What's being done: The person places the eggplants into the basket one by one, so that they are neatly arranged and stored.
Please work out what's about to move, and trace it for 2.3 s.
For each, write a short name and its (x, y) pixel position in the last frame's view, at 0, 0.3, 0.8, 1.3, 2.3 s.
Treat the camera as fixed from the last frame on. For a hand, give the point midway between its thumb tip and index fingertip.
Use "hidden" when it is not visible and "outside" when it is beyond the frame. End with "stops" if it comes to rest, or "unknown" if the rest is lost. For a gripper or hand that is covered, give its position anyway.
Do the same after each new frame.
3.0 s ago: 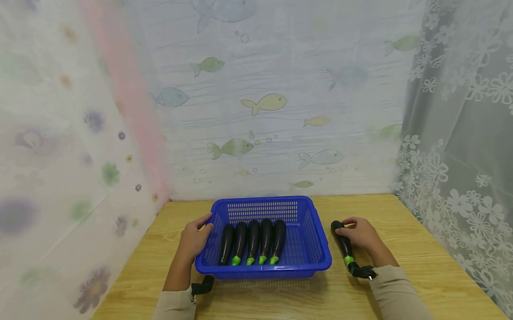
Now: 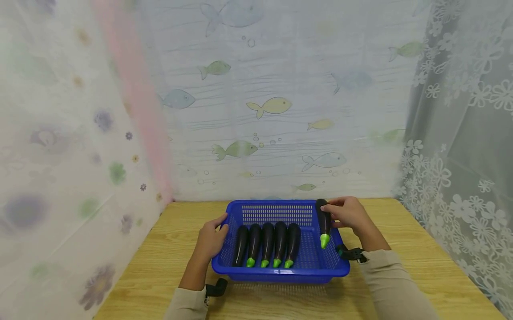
dark purple eggplant with green stem: (324, 221) (316, 223) (307, 231) (305, 239) (307, 243)
right hand: (322, 206) (315, 207) (306, 216) (305, 222) (302, 223)

